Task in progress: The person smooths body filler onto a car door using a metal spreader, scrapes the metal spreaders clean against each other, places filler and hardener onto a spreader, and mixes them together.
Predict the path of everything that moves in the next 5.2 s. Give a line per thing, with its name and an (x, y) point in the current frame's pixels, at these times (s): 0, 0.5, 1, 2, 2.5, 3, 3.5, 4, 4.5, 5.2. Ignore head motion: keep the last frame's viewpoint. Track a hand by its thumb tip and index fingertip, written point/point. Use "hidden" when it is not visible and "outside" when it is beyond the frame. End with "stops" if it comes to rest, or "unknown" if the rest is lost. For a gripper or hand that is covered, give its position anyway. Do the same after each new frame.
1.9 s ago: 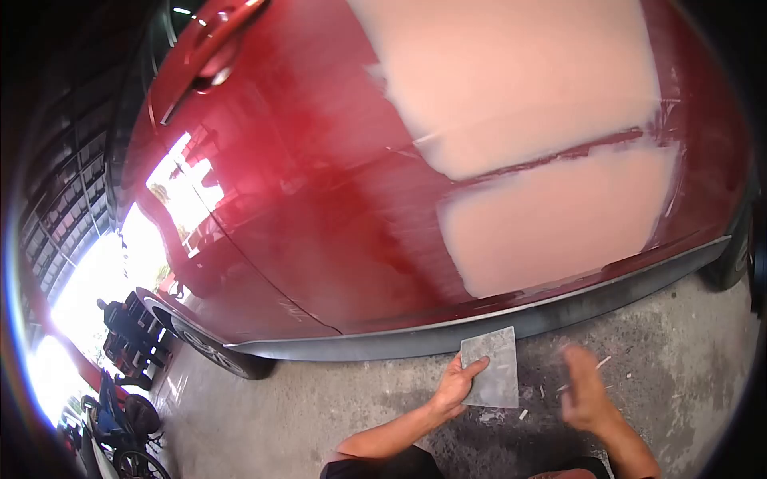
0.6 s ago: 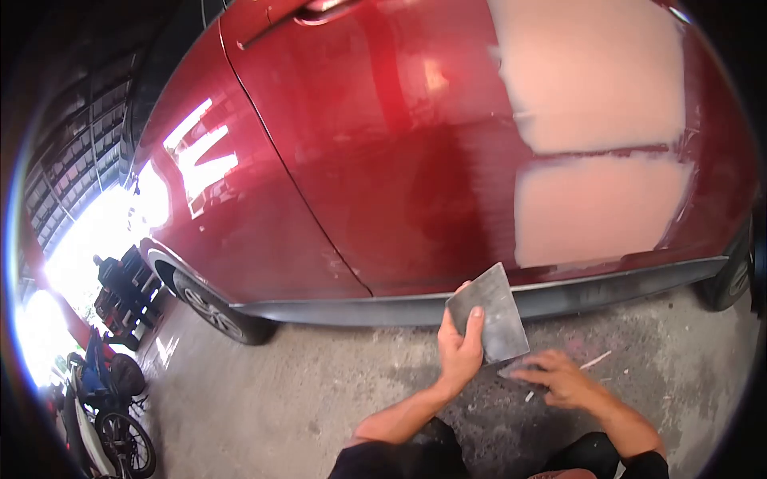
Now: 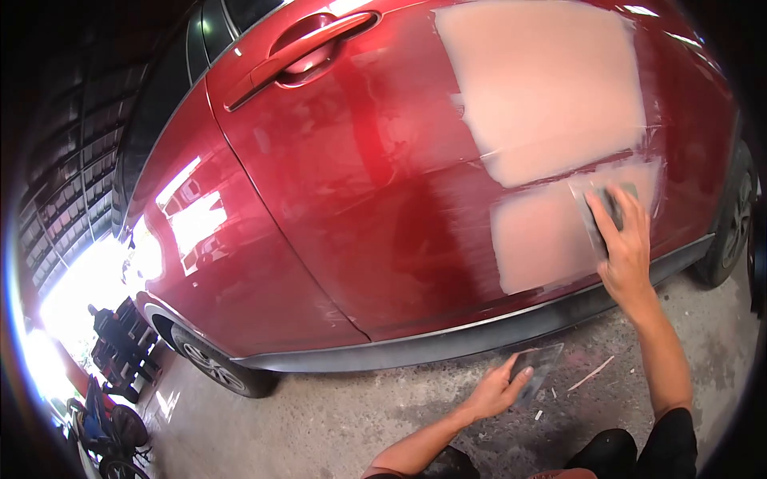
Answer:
metal spreader: (603, 216) (526, 155) (523, 132) (560, 188) (544, 194) (530, 178) (516, 183) (599, 172) (590, 171) (594, 190)
left hand: (530, 366)/(526, 346) (533, 372)/(537, 350) (528, 380)/(533, 359) (528, 377)/(532, 356) (533, 377)/(536, 358) (527, 376)/(531, 356) (525, 380)/(528, 360) (530, 379)/(532, 360) (527, 374)/(528, 357) (534, 378)/(535, 361)
right hand: (609, 236)/(596, 194) (534, 170)/(512, 142) (554, 153)/(520, 113) (561, 208)/(545, 176) (548, 212)/(531, 180) (526, 198)/(511, 168) (537, 197)/(529, 154) (603, 192)/(590, 159) (595, 194)/(581, 164) (600, 209)/(588, 177)

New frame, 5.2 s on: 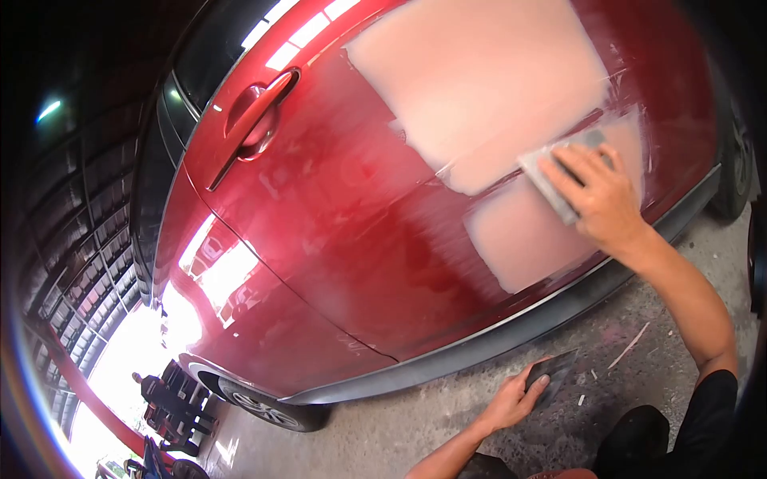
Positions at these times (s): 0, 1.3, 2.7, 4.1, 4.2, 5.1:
metal spreader: (561, 171) (582, 160) (626, 130) (624, 115) (615, 105) (586, 161)
right hand: (574, 190)/(549, 161) (595, 179)/(572, 150) (632, 152)/(614, 125) (633, 135)/(611, 109) (625, 126)/(601, 102) (599, 186)/(574, 150)

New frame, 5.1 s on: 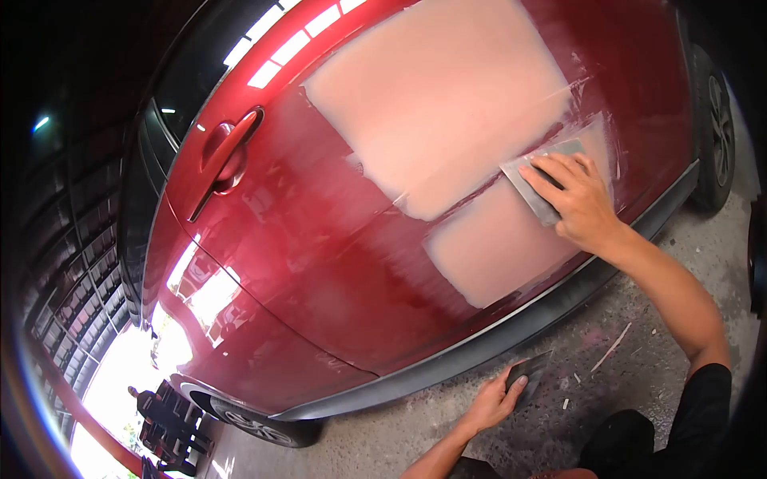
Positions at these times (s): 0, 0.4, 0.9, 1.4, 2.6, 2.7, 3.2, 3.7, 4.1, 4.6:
metal spreader: (526, 376) (519, 376) (513, 379) (517, 377) (510, 375) (511, 374) (478, 367) (426, 373) (424, 374) (546, 384)
metal spreader: (543, 178) (541, 143) (556, 126) (555, 161) (520, 189) (522, 192) (505, 372) (495, 343) (504, 383) (434, 68)
left hand: (525, 377)/(524, 355) (520, 377)/(518, 354) (512, 381)/(510, 361) (516, 380)/(514, 361) (509, 377)/(510, 358) (509, 377)/(508, 358) (471, 363)/(470, 353) (415, 370)/(417, 356) (416, 379)/(401, 359) (542, 390)/(549, 364)
right hand: (559, 202)/(529, 169) (552, 168)/(523, 144) (571, 152)/(556, 107) (567, 181)/(539, 154) (535, 209)/(501, 175) (542, 213)/(504, 180) (526, 400)/(493, 392) (504, 362)/(480, 330) (534, 405)/(493, 394) (474, 65)/(413, 55)

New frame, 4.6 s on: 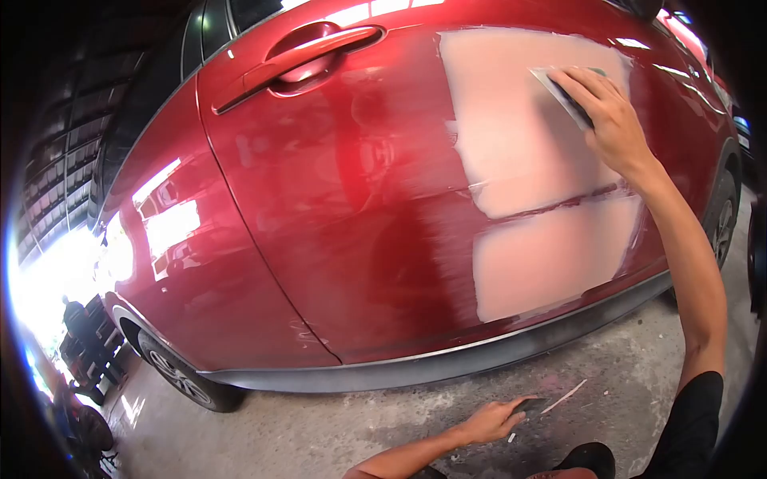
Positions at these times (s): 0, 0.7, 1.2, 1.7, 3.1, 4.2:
metal spreader: (530, 408) (533, 391) (543, 393) (545, 391) (546, 391) (540, 391)
metal spreader: (567, 95) (537, 100) (596, 143) (591, 145) (626, 155) (622, 135)
left hand: (525, 414)/(535, 391) (528, 397)/(534, 376) (539, 397)/(545, 373) stops
right hand: (595, 111)/(559, 75) (568, 115)/(535, 80) (613, 151)/(593, 118) (612, 165)/(581, 131) (632, 169)/(624, 134) (636, 158)/(623, 117)

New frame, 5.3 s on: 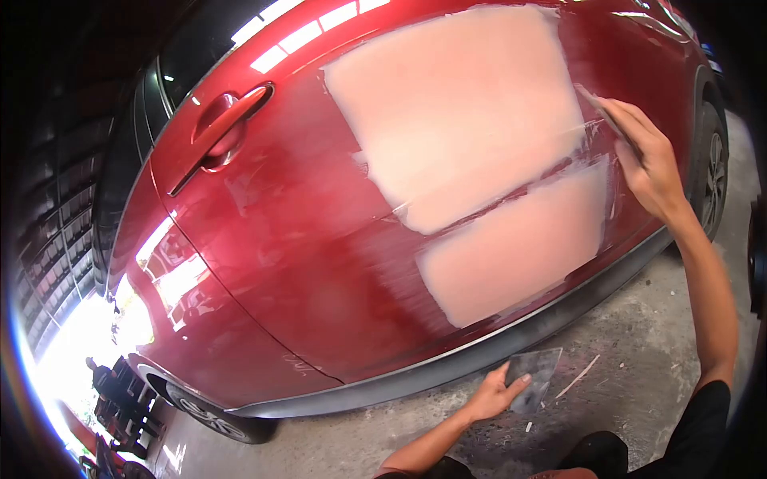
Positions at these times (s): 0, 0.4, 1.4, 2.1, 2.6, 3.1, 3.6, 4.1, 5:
metal spreader: (533, 378) (487, 357) (499, 349) (477, 313) (498, 310) (503, 323) (543, 378) (516, 355) (520, 373)
metal spreader: (609, 121) (557, 351) (553, 163) (570, 310) (534, 349) (539, 351) (576, 324) (582, 330) (556, 382)
left hand: (527, 376)/(524, 358) (474, 348)/(473, 334) (480, 345)/(484, 328) (465, 310)/(457, 289) (497, 318)/(487, 292) (504, 320)/(497, 303) (540, 358)/(540, 339) (515, 350)/(509, 322) (516, 364)/(513, 355)
right hand: (624, 158)/(599, 115) (563, 377)/(545, 369) (557, 189)/(539, 164) (570, 327)/(558, 303) (544, 378)/(520, 354) (549, 388)/(534, 377) (583, 310)/(576, 279) (589, 341)/(584, 325) (557, 415)/(544, 401)

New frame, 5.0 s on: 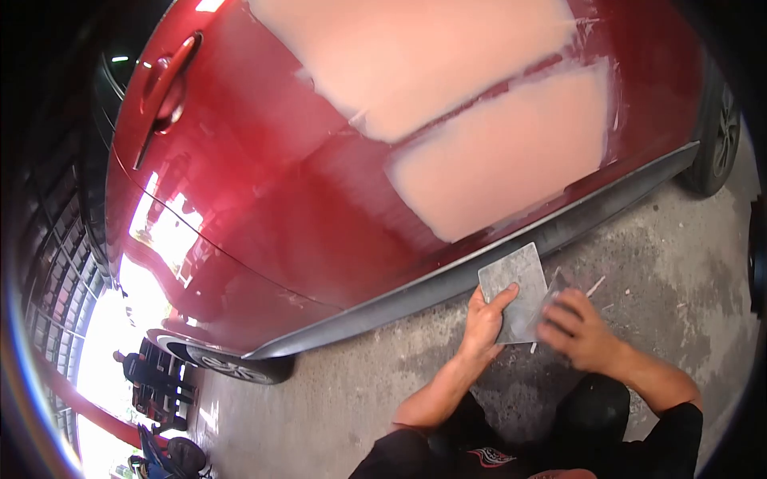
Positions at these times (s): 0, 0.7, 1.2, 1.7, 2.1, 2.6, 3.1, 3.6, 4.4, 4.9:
metal spreader: (516, 293) (497, 294) (520, 290) (503, 334) (468, 351) (448, 313) stops
metal spreader: (556, 308) (568, 297) (563, 298) (590, 312) (572, 297) (553, 255) (538, 235) (546, 222) (583, 220) (549, 221)
left hand: (511, 283)/(509, 272) (495, 283)/(489, 273) (523, 288)/(517, 275) (496, 342)/(502, 326) (458, 360)/(469, 344) (447, 311)/(449, 311) (456, 312)/(457, 310) stops
right hand: (557, 346)/(543, 329) (577, 314)/(562, 282) (576, 325)/(554, 301) (598, 312)/(597, 297) (586, 295)/(582, 287) (566, 253)/(564, 242) (548, 228)/(550, 215) (555, 218)/(556, 202) (576, 225)/(588, 214) (555, 212)/(554, 200)

